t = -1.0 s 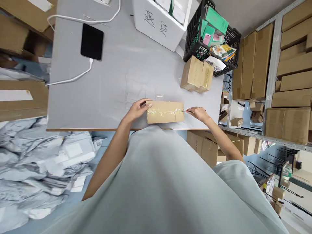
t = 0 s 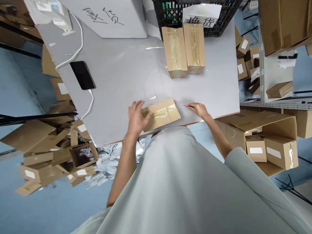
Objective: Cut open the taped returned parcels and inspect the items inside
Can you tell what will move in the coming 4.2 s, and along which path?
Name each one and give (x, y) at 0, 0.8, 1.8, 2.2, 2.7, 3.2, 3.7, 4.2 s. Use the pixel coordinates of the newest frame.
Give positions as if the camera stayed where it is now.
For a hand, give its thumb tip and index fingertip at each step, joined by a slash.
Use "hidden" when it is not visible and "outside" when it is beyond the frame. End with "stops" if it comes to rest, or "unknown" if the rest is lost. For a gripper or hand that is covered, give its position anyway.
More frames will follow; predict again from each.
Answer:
small taped cardboard box: (161, 114) (169, 103) (157, 100) (156, 100) (155, 100) (156, 103) stops
red and black utility knife: (191, 107) (193, 111) (152, 111) (145, 111) (139, 113) (148, 120) (151, 123) (146, 120)
left hand: (155, 113)/(147, 101) (167, 123)/(150, 90) (137, 101)/(137, 99) stops
right hand: (190, 107)/(187, 106) (191, 108)/(189, 108) (147, 113)/(148, 105) (143, 114)/(143, 105) (141, 116)/(141, 108) (150, 126)/(153, 119) (153, 130)/(154, 121) (148, 123)/(148, 117)

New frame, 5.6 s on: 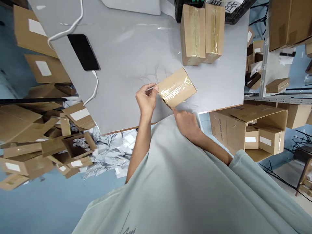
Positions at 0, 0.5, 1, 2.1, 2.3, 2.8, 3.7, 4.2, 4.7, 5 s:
red and black utility knife: (172, 109) (203, 100) (193, 85) (199, 95) (199, 96) (193, 86) (192, 84) (194, 84) (199, 95) (201, 101)
left hand: (158, 85)/(156, 85) (191, 89)/(192, 84) (190, 88)/(192, 82) (190, 88)/(192, 82) (191, 89)/(193, 82) (190, 88)/(193, 81) (189, 89)/(192, 80) (190, 88)/(191, 85) (190, 90)/(193, 85) (191, 91)/(194, 87)
right hand: (180, 117)/(174, 110) (203, 101)/(199, 98) (192, 87)/(192, 79) (200, 99)/(198, 94) (200, 99)/(197, 93) (193, 89)/(192, 82) (192, 87)/(191, 80) (194, 87)/(193, 85) (199, 98)/(198, 96) (202, 105)/(199, 104)

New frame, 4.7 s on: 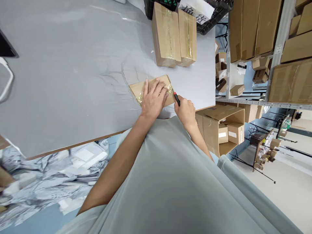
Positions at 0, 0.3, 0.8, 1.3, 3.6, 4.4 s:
small taped cardboard box: (152, 92) (153, 92) (154, 93) (164, 96) (144, 103) (143, 101)
red and black utility knife: (177, 99) (179, 105) (186, 106) (190, 101) (200, 92) (160, 100)
left hand: (168, 94)/(171, 89) (168, 95)/(172, 91) (176, 104)/(172, 79) (157, 114)/(142, 79) (130, 115)/(117, 97) (142, 116)/(143, 104)
right hand: (178, 102)/(176, 100) (181, 109)/(178, 108) (185, 108)/(181, 106) (189, 102)/(185, 98) (192, 92)/(193, 94) (165, 101)/(162, 100)

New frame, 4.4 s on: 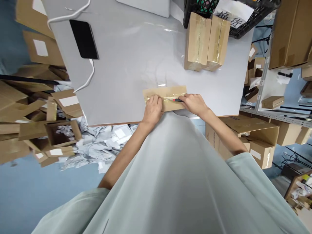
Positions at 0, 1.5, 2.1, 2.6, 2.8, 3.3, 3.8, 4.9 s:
small taped cardboard box: (165, 99) (166, 100) (171, 100) (171, 100) (170, 100) (182, 95) (179, 95) (178, 95)
red and black utility knife: (179, 100) (192, 99) (201, 101) (208, 108) (205, 110) (207, 109) (179, 110) (167, 107)
left hand: (162, 111)/(165, 101) (164, 113)/(165, 101) (167, 112)/(169, 102) (185, 112)/(189, 88) (186, 109)/(192, 87) (183, 110)/(185, 79) (166, 101)/(161, 83) (162, 93)/(164, 89)
right hand: (182, 102)/(181, 100) (181, 101)/(181, 99) (205, 101)/(202, 102) (207, 109)/(203, 105) (202, 110)/(199, 107) (204, 109)/(200, 105) (177, 112)/(177, 104) (169, 110)/(172, 102)

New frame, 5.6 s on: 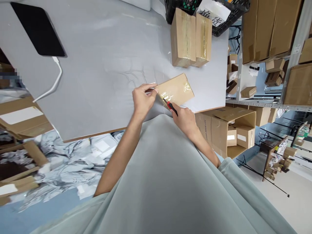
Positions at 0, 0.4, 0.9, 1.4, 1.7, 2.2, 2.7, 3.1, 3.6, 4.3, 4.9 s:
small taped cardboard box: (175, 91) (173, 91) (175, 91) (176, 95) (175, 92) (175, 92) (173, 93) (167, 95) (161, 97) (171, 96) (164, 99)
red and black utility knife: (172, 108) (168, 104) (165, 102) (172, 115) (185, 116) (195, 95) (198, 100) (198, 100) (198, 100) (192, 99) (194, 105)
left hand: (157, 90)/(158, 85) (156, 90)/(157, 86) (156, 91)/(158, 87) (158, 94)/(159, 90) (158, 88)/(157, 85) (161, 93)/(157, 85) (153, 96)/(156, 86) (152, 91)/(146, 80) (147, 91)/(143, 89) (170, 88)/(163, 77) (181, 89)/(180, 87)
right hand: (172, 110)/(170, 105) (168, 106)/(167, 101) (169, 107)/(167, 104) (176, 121)/(173, 113) (184, 117)/(182, 111) (196, 93)/(196, 90) (183, 94)/(187, 82) (184, 98)/(179, 97) (178, 104)/(175, 100) (194, 105)/(192, 99) (193, 110)/(192, 104)

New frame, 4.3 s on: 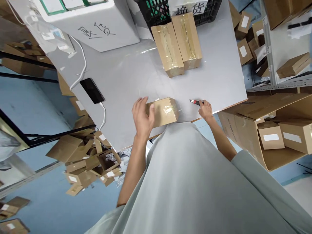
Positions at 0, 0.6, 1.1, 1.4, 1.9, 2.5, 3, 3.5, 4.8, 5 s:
small taped cardboard box: (161, 112) (158, 116) (158, 115) (159, 115) (158, 116) (160, 119) (157, 117) (158, 115) (162, 114) (162, 114)
red and black utility knife: (196, 103) (195, 111) (175, 117) (176, 115) (172, 114) (180, 130) (197, 103) (198, 103) (190, 109) (189, 108)
left hand: (155, 106)/(150, 97) (171, 101)/(172, 99) (173, 101)/(173, 99) (173, 101)/(173, 99) (173, 101)/(175, 99) (174, 103)/(176, 104) (170, 104)/(173, 98) (178, 125)/(169, 100) (180, 123)/(171, 97) (181, 123)/(172, 98)
right hand: (201, 108)/(199, 101) (196, 116)/(195, 109) (175, 121)/(177, 109) (176, 121)/(180, 109) (172, 126)/(179, 111) (180, 140)/(186, 128) (197, 109)/(201, 104) (176, 110)/(177, 106) (192, 111)/(186, 108) (190, 109)/(185, 107)

